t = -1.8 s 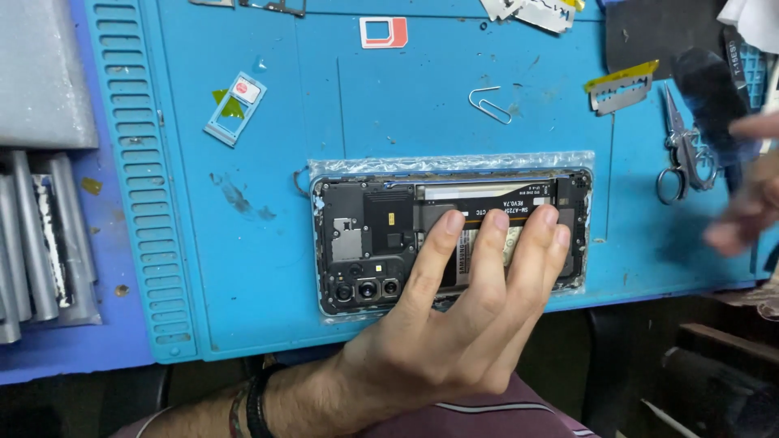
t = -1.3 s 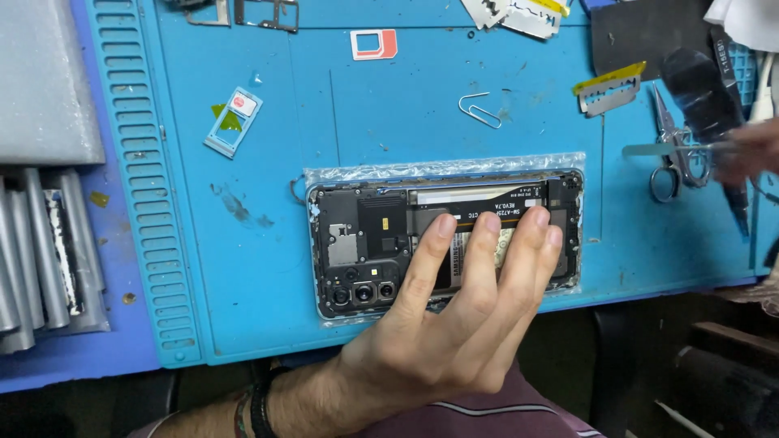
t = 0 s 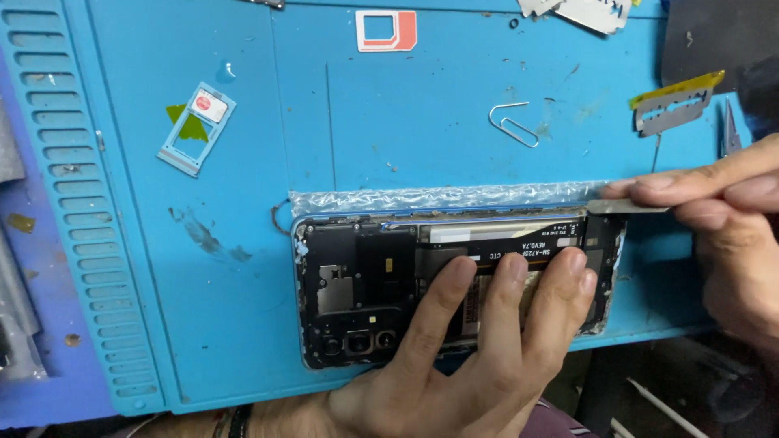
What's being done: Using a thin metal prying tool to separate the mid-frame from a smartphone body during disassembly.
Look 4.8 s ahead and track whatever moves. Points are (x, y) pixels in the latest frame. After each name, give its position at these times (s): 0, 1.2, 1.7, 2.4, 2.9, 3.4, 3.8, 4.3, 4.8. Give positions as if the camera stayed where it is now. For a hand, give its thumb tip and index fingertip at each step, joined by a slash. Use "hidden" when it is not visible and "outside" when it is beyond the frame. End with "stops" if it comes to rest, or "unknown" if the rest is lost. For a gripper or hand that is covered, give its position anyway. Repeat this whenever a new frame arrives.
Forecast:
thin metal prying tool: (657, 207) (660, 208) (657, 208) (658, 201) (661, 203) (661, 209) (662, 204) (668, 211) (716, 329)
left hand: (571, 356)/(591, 273) (570, 357)/(589, 273) (572, 344)/(590, 271) (575, 346)/(590, 274) (573, 340)/(594, 272) (575, 338)/(596, 269) (577, 347)/(595, 275) (576, 342)/(593, 272) (577, 322)/(594, 283)
right hand: (696, 183)/(650, 200) (721, 194)/(685, 196) (711, 191)/(653, 196) (701, 188)/(647, 195) (702, 189)/(644, 191) (693, 191)/(639, 197) (705, 191)/(652, 203) (748, 203)/(679, 206) (634, 233)/(611, 166)

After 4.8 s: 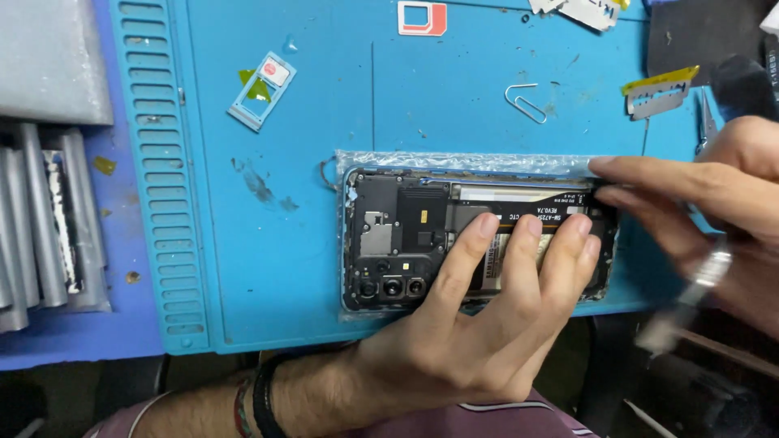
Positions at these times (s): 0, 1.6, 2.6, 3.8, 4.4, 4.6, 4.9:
thin metal prying tool: (696, 290) (683, 218) (670, 182) (648, 213) (649, 217) (624, 216) (644, 210)
smartphone with exposed internals: (478, 240) (481, 247) (472, 252) (467, 257) (470, 255) (468, 250) (471, 247)
left hand: (577, 269)/(591, 233) (592, 281)/(597, 237) (564, 309)/(591, 241) (555, 307)/(577, 246) (563, 305)/(580, 245) (568, 295)/(577, 236) (565, 297)/(577, 236)
right hand: (623, 210)/(602, 152) (628, 151)/(655, 140) (704, 177)/(689, 164) (695, 216)/(655, 205) (696, 226)/(655, 214) (697, 249)/(650, 216) (668, 259)/(688, 219)

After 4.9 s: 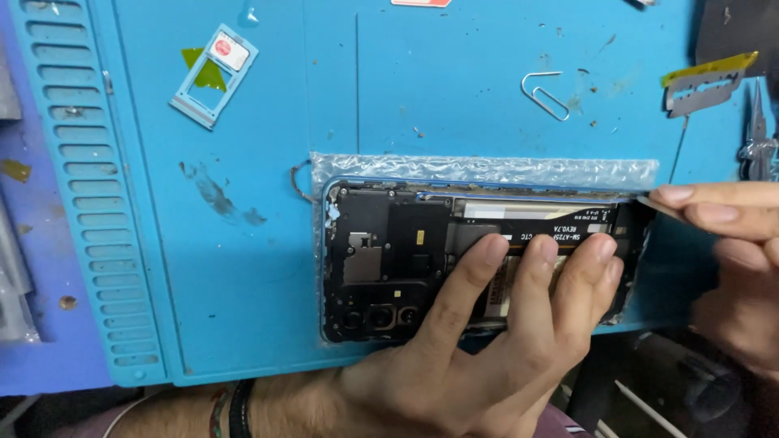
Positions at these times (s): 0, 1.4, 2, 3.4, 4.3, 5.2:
thin metal prying tool: (672, 212) (683, 198) (671, 204) (670, 211) (678, 211) (670, 211)
left hand: (592, 328)/(611, 257) (606, 307)/(622, 253) (610, 305)/(622, 256) (609, 308)/(630, 258) (600, 321)/(618, 262) (598, 329)/(617, 261)
right hand: (692, 266)/(727, 227) (739, 188)/(713, 202) (735, 190)/(677, 194) (727, 211)/(674, 201) (729, 212)/(700, 206) (732, 216)/(733, 217)

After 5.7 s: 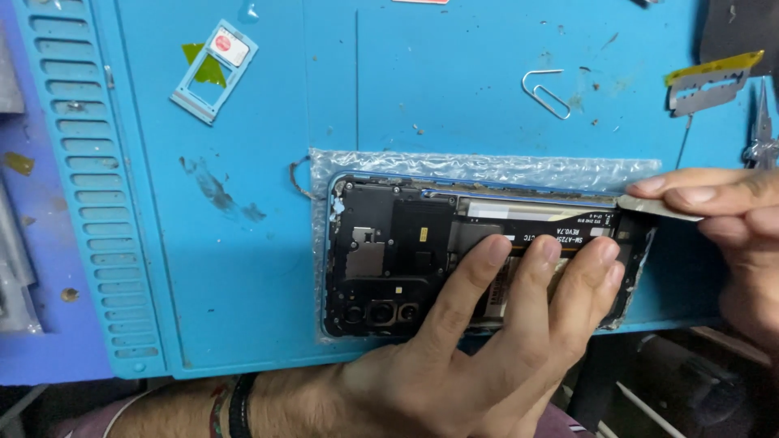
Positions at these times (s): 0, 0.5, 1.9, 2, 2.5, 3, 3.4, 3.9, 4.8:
thin metal prying tool: (674, 212) (674, 211) (663, 218) (659, 214) (663, 218) (671, 214) (659, 218) (669, 233) (692, 269)
left hand: (597, 340)/(615, 267) (592, 325)/(620, 264) (594, 330)/(619, 261) (595, 330)/(619, 263) (601, 329)/(620, 260) (598, 335)/(618, 263) (597, 333)/(622, 264) (595, 326)/(619, 262) (590, 333)/(620, 270)
right hand: (735, 218)/(740, 218) (741, 215)/(739, 216) (732, 226)/(739, 223) (732, 233)/(730, 223) (738, 230)/(738, 228) (725, 226)/(698, 213) (723, 245)/(735, 234) (762, 198)/(715, 186) (625, 198)/(625, 181)

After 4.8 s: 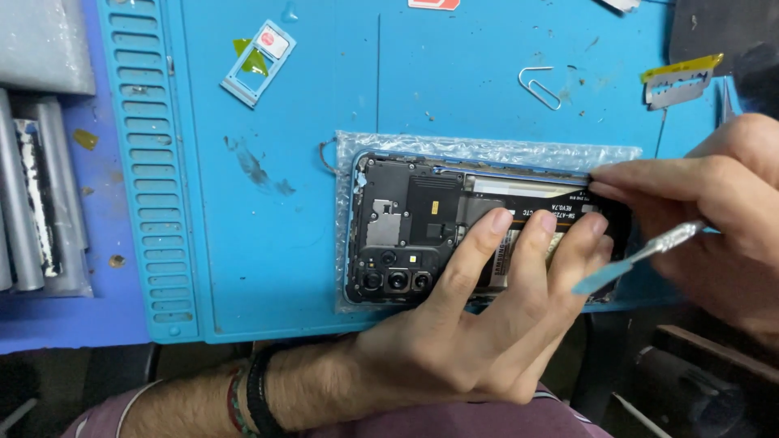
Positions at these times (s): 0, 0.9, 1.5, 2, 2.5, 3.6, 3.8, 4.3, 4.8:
thin metal prying tool: (669, 240) hidden hidden (682, 162) (655, 198) (638, 196) (638, 196) (623, 198) (631, 194)
left hand: (579, 284)/(603, 229) (591, 273)/(606, 227) (596, 268)/(608, 225) (588, 292)/(611, 232) (588, 290)/(605, 224) (591, 282)/(603, 223) (590, 286)/(603, 224) stops
right hand: (608, 181)/(607, 164) (721, 134)/(704, 183) (713, 135)/(718, 89) (709, 164)/(686, 150) (708, 194)/(679, 197) (722, 231)/(704, 204) (720, 196)/(668, 201) (718, 210)/(688, 204) (708, 203)/(655, 193)

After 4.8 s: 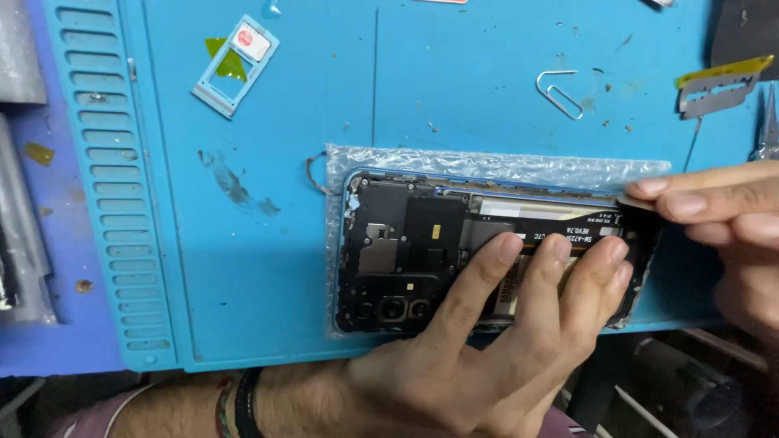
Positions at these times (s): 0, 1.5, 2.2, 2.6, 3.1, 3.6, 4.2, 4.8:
thin metal prying tool: (645, 207) (631, 208) (687, 195) (683, 204) (683, 210) (681, 203) (677, 204) (671, 204)
left hand: (599, 336)/(623, 262) (598, 322)/(620, 259) (608, 309)/(629, 256) (604, 315)/(626, 260) (594, 324)/(620, 258) (595, 318)/(619, 258) (595, 320)/(615, 260) (590, 324)/(618, 258)
right hand: (730, 222)/(671, 207) (722, 232)/(688, 223) (748, 200)/(739, 189) (751, 206)/(703, 206) (757, 215)/(712, 207) (743, 192)/(702, 203) (736, 199)/(707, 203) (729, 203)/(693, 203)

